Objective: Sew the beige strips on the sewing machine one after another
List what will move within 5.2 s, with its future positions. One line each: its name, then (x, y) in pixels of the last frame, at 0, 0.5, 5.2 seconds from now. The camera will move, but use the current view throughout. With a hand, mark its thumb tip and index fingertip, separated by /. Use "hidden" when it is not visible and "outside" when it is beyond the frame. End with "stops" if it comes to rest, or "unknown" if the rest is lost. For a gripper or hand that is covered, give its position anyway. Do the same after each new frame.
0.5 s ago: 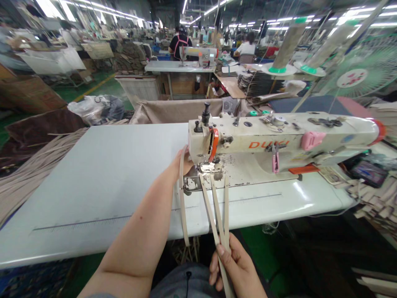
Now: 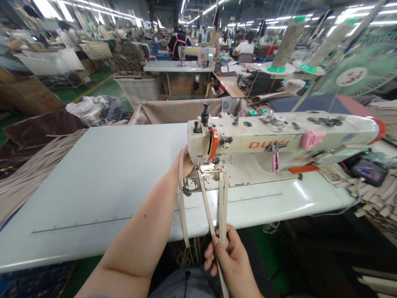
bunch of beige strips: (223, 219) (222, 218) (220, 228)

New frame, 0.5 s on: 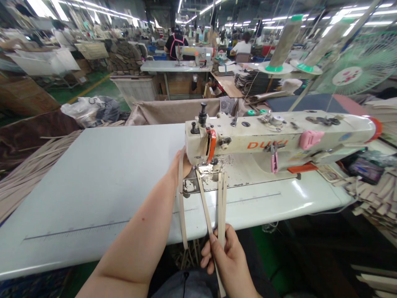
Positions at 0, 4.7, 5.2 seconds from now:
bunch of beige strips: (221, 219) (220, 230) (219, 232)
right hand: (209, 230)/(210, 236) (219, 230)/(211, 234) (217, 234)/(211, 239)

